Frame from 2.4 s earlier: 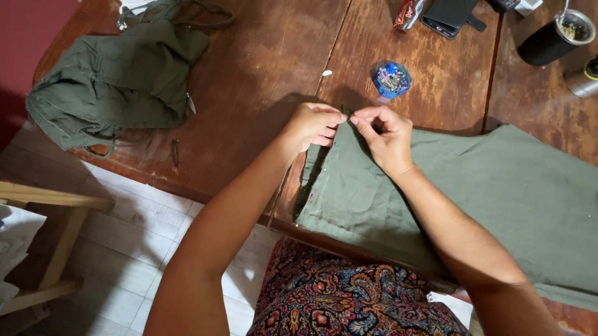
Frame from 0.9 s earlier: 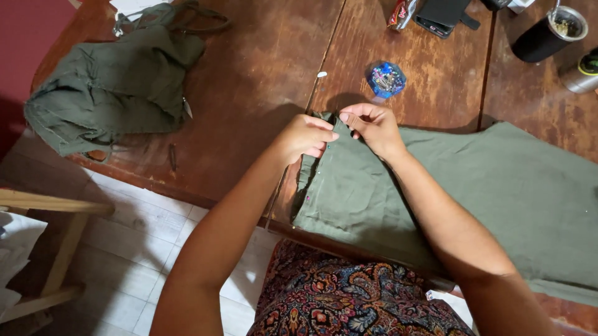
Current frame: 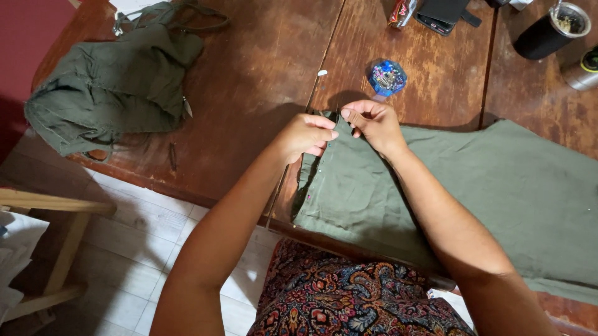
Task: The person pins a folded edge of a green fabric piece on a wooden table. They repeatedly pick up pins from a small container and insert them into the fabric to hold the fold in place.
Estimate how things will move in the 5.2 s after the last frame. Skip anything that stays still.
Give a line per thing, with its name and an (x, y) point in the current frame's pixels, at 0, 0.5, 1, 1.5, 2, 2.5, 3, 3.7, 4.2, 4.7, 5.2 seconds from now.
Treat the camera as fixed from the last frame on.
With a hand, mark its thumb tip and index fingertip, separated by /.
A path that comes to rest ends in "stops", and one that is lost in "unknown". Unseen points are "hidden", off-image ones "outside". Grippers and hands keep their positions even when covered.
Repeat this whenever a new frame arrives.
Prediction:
left hand: (337, 136)/(334, 126) (337, 135)/(335, 125) (337, 134)/(335, 126) (339, 138)/(334, 128) (337, 143)/(335, 132) (336, 142)/(336, 132) (336, 146)/(340, 124) (354, 128)/(346, 110) (350, 110)/(345, 107) stops
right hand: (341, 112)/(344, 110) (339, 116)/(341, 116) (338, 117)/(343, 117) (339, 118)/(344, 119) (340, 115)/(345, 119) (339, 120)/(343, 123) (346, 101)/(342, 97) (347, 103)/(347, 101) (423, 77)/(389, 55) (385, 78)/(384, 74) (410, 66)/(399, 63)

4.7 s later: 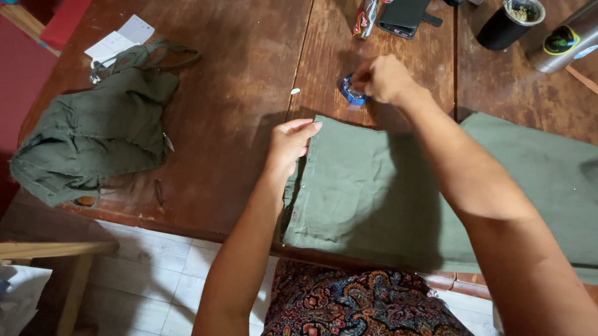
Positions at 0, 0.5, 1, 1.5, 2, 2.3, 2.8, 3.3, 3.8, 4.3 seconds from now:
sewing pin: hidden (359, 78) (322, 108) (319, 112) (315, 118) (315, 119) (318, 114) stops
right hand: (353, 90)/(351, 86) (374, 75)/(362, 75) (320, 111)/(324, 97) (319, 109)/(322, 101) (315, 115)/(318, 110) (312, 116)/(314, 111) (318, 113)/(318, 104) stops

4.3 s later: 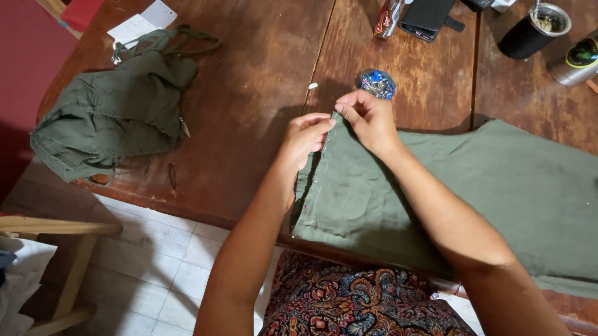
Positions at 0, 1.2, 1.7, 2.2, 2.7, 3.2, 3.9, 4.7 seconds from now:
green fabric piece: (453, 198) (453, 198) (453, 197) (454, 198) (456, 212) (470, 221) (479, 226) (456, 208)
left hand: (337, 123)/(334, 116) (337, 128)/(332, 122) (338, 127)/(332, 120) (343, 128)/(338, 120) (335, 218)/(333, 195) (323, 266)/(312, 272) (327, 254)/(330, 251) (300, 241)/(301, 232)
right hand: (334, 106)/(336, 102) (335, 106)/(336, 107) (339, 114)/(338, 102) (339, 116)/(337, 100) (396, 165)/(394, 158) (487, 291)/(479, 280) (439, 154)/(438, 150) (336, 136)/(341, 134)

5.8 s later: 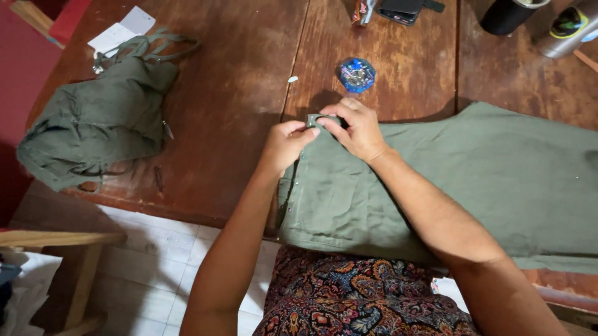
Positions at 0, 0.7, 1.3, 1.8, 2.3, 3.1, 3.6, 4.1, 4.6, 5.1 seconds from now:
sewing pin: hidden hidden hidden (372, 94) (378, 89) (335, 97) (329, 106) (325, 108) stops
left hand: (319, 128)/(308, 123) (316, 119)/(314, 118) (319, 123)/(317, 118) (319, 123)/(317, 119) (315, 124)/(314, 119) (320, 121)/(318, 115) (322, 121)/(321, 115) (320, 122)/(319, 115) (330, 124)/(325, 117) (331, 127)/(326, 117)
right hand: (321, 119)/(322, 112) (349, 74)/(348, 70) (357, 85)/(358, 83) (373, 94)/(371, 89) (376, 90)/(375, 69) (333, 100)/(333, 88) (328, 105)/(330, 98) stops

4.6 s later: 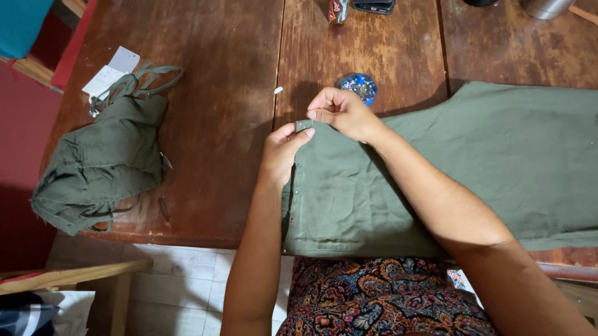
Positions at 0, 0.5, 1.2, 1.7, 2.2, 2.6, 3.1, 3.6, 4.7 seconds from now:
sewing pin: hidden hidden hidden hidden hidden hidden hidden (351, 103) (314, 140)
left hand: (316, 131)/(311, 124) (318, 133)/(312, 124) (310, 128)/(306, 124) (324, 135)/(316, 126) (321, 134)/(315, 124) (321, 134)/(313, 122) (302, 130)/(305, 133) (311, 138)/(309, 139) (318, 147)/(315, 143)
right hand: (309, 115)/(310, 108) (310, 111)/(313, 106) (306, 128)/(311, 120) (311, 113)/(312, 110) (307, 120)/(309, 115) (316, 121)/(311, 111) (384, 60)/(369, 52) (352, 112)/(350, 105) (314, 141)/(314, 139)

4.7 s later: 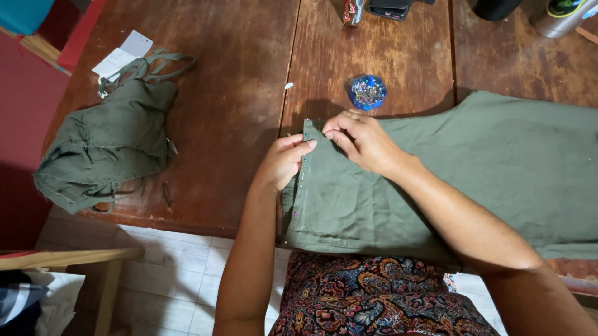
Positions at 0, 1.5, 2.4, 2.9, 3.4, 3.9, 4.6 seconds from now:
left hand: (329, 141)/(326, 137) (333, 152)/(328, 145) (333, 140)/(324, 134) (336, 160)/(330, 153) (332, 159)/(329, 150) (315, 163)/(307, 150) (312, 172)/(302, 158)
right hand: (326, 134)/(326, 132) (324, 130)/(324, 131) (321, 140)/(321, 138) (322, 133)/(322, 131) (322, 139)/(327, 148) (370, 97)/(371, 95) (358, 100)/(360, 93)

